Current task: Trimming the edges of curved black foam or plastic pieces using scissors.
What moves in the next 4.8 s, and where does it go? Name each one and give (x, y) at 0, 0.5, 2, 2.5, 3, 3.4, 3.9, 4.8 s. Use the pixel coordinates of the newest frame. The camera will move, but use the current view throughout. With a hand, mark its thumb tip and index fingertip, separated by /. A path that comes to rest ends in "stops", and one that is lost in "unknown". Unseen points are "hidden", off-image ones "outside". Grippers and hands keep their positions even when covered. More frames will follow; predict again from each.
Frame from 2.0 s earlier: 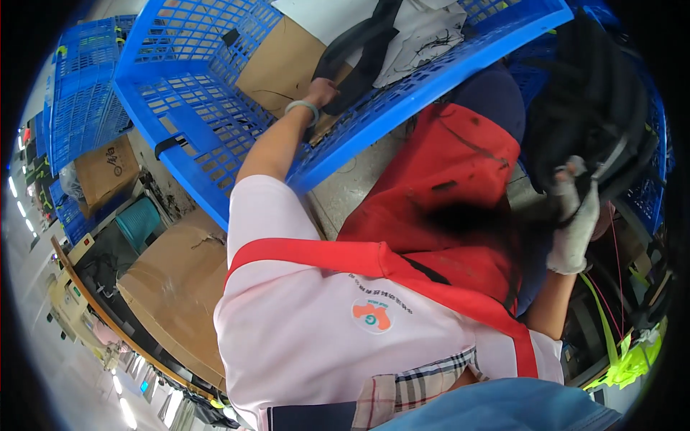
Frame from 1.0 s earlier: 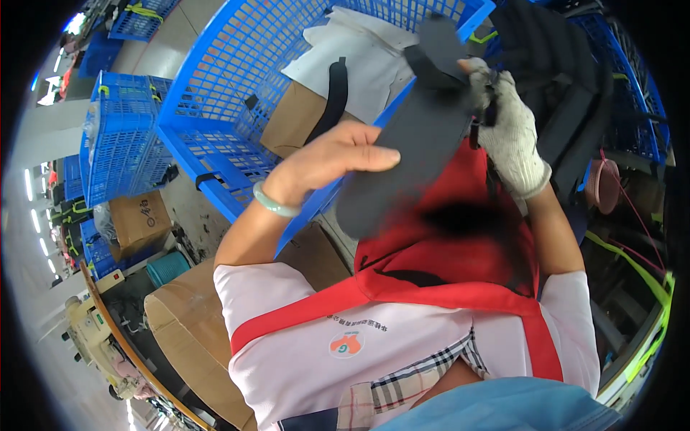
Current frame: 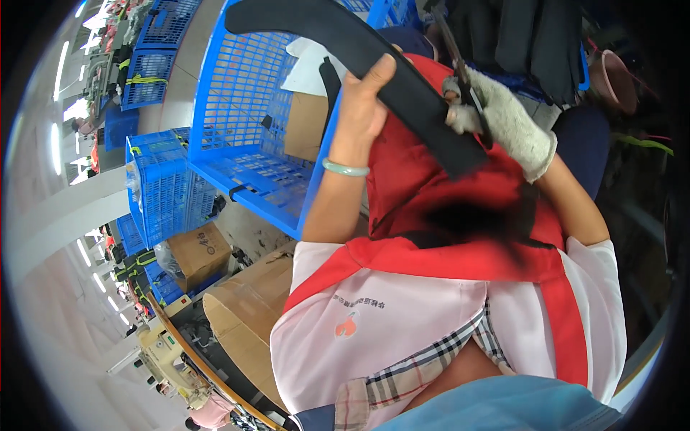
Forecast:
black-handled metal scissors: (461, 73) (437, 87) (444, 51) (496, 54) (469, 85) (444, 95) (451, 95) (480, 97)
curved black padded strap: (372, 56) (347, 51) (332, 27) (420, 150) (405, 150) (408, 151) (408, 154) (414, 163)
left hand: (391, 61)/(394, 51) (363, 56)/(358, 44) (353, 33)/(349, 20) (422, 129)/(407, 128) (387, 58)/(391, 54) (389, 60)/(394, 57) (389, 61)/(393, 58) (426, 78)/(426, 72)
right hand: (450, 112)/(449, 98) (442, 123)/(448, 106) (451, 45)/(438, 55) (463, 72)/(472, 74) (460, 120)/(471, 102) (437, 141)/(460, 105) (448, 122)/(459, 111) (481, 120)/(485, 118)

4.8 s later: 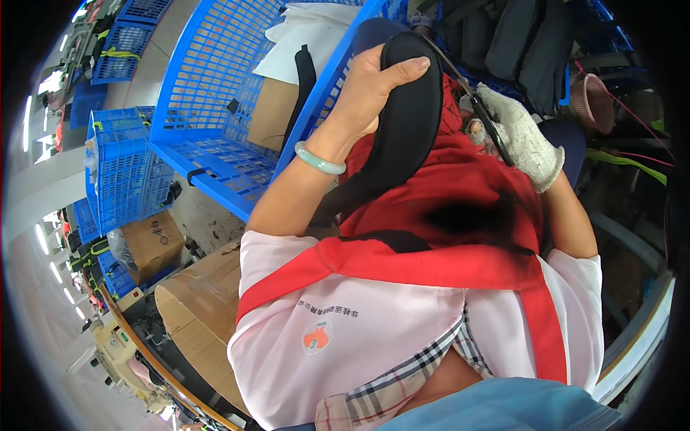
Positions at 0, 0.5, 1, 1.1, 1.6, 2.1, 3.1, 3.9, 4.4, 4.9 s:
black-handled metal scissors: (471, 95) (494, 104) (507, 110) (510, 111) (522, 103) (530, 111) (536, 113) (538, 70) (471, 97) (464, 108)
curved black padded strap: (399, 151) (405, 156) (418, 159) (420, 160) (429, 164) (429, 164) (427, 169) (384, 31) (354, 35) (354, 37)
left hand: (425, 66)/(424, 61) (446, 83)/(448, 76) (465, 103)/(470, 95) (469, 105)/(476, 99) (486, 122)/(493, 105) (490, 128)/(499, 113) (491, 130)/(500, 117) (494, 120)/(496, 91) (410, 64)/(397, 32) (415, 73)/(405, 40)
right hand: (471, 116)/(471, 116) (489, 132)/(495, 124) (514, 129)/(507, 132) (520, 118)/(512, 135) (523, 147)/(530, 88) (527, 142)/(534, 79) (535, 135)/(542, 103) (494, 85)/(489, 72) (471, 125)/(472, 119) (452, 155)/(470, 116)

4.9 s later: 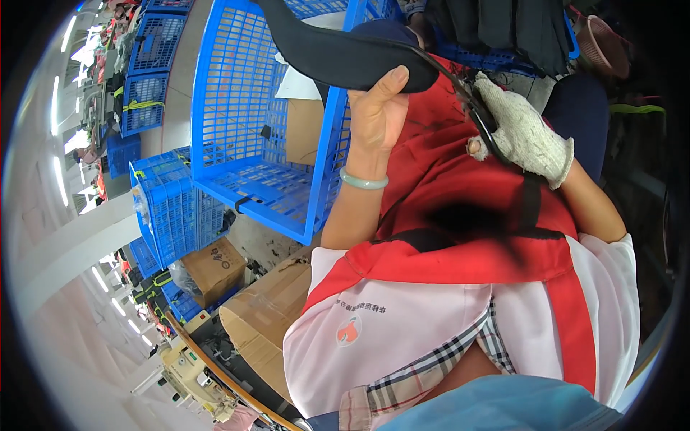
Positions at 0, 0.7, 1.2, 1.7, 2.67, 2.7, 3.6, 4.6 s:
black-handled metal scissors: (465, 92) (462, 96) (461, 101) (459, 104) (445, 94) (445, 94) (446, 90) (458, 93)
curved black padded strap: (332, 58) (326, 62) (345, 64) (359, 67) (367, 73) (367, 73) (370, 75) (383, 91)
left hand: (400, 74)/(380, 45) (408, 95)/(391, 65) (426, 108)/(413, 77) (425, 105)/(408, 71) (401, 88)/(386, 67) (401, 88)/(387, 67) (393, 85)/(379, 64) (367, 77)/(359, 63)
right hand: (464, 143)/(474, 99) (472, 134)/(477, 106) (473, 122)/(478, 113) (464, 147)/(469, 100) (460, 124)/(457, 83) (460, 123)/(458, 84) (459, 118)/(460, 84) (466, 114)/(467, 90)

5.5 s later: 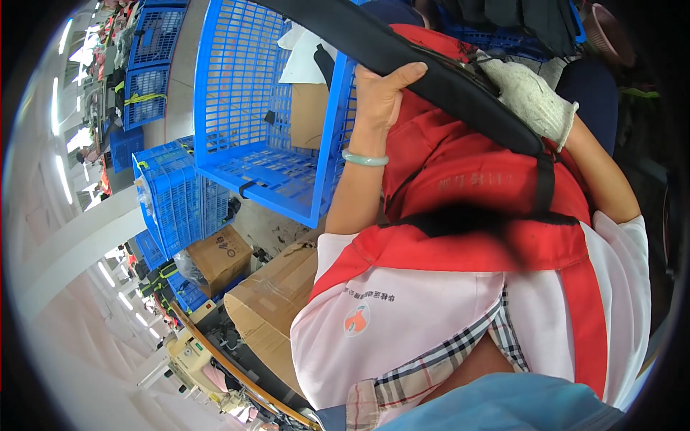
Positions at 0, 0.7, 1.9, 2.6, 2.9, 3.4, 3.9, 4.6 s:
black-handled metal scissors: (467, 70) (462, 71) (460, 68) (462, 67) (463, 69) (460, 69) (452, 58) (444, 55)
curved black padded strap: (404, 62) (402, 63) (412, 69) (423, 68) (427, 69) (428, 70) (424, 68) (420, 74)
left hand: (424, 70)/(402, 43) (409, 62)/(393, 45) (413, 64)/(396, 45) (421, 60)/(410, 43) (422, 61)/(415, 46) (424, 66)/(416, 48) (413, 55)/(398, 37) (386, 44)/(376, 32)
right hand: (483, 93)/(483, 73) (478, 92)/(474, 68) (475, 93)/(468, 67) (475, 89)/(473, 66) (480, 91)/(474, 65) (478, 91)/(468, 68) (478, 81)/(463, 49) (460, 73)/(456, 44)

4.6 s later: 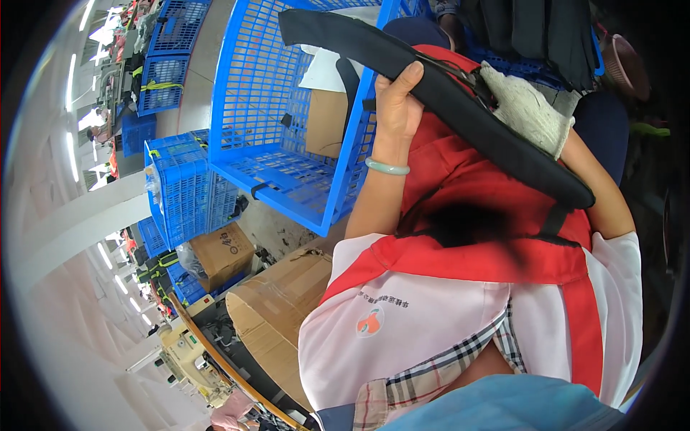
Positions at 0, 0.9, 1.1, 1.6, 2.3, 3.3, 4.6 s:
black-handled metal scissors: (470, 81) (462, 73) (454, 66) (448, 62) (432, 51) (415, 37) outside
left hand: (417, 66)/(408, 53) (388, 56)/(383, 43) (394, 57)/(385, 42) (391, 59)/(382, 41) (370, 46)/(359, 33) (372, 42)/(369, 30) (393, 75)/(396, 67)
right hand: (483, 101)/(482, 71) (470, 95)/(466, 65) (469, 86)/(463, 57) (461, 79)/(458, 61) (451, 70)/(441, 44) (428, 57)/(421, 46) outside

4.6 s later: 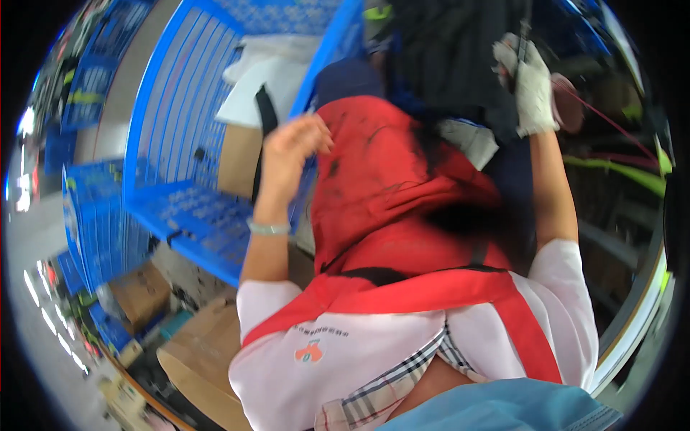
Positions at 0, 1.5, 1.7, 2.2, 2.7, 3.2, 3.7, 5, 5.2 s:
black-handled metal scissors: (521, 52) (392, 99) (403, 108) (380, 192) (372, 140) (389, 114) (473, 97) (421, 162) (424, 157)
curved black padded strap: (268, 121) (231, 97) (251, 99) (262, 120) (285, 100) (318, 71) (366, 174) (335, 206) (342, 205)
left hand: (319, 136)/(323, 125) (234, 99)/(238, 86) (281, 124)/(282, 107) (279, 131)/(270, 106) (323, 133)/(314, 106) (355, 89)/(344, 70) (366, 208)/(358, 192) (385, 146)/(389, 116) (398, 154)/(402, 125)
right hand: (498, 47)/(504, 45) (379, 120)/(385, 107) (386, 135)/(387, 123) (383, 227)/(384, 196) (368, 195)/(387, 137) (385, 141)/(383, 126) (443, 117)/(447, 117) (413, 210)/(424, 164) (429, 178)/(418, 168)

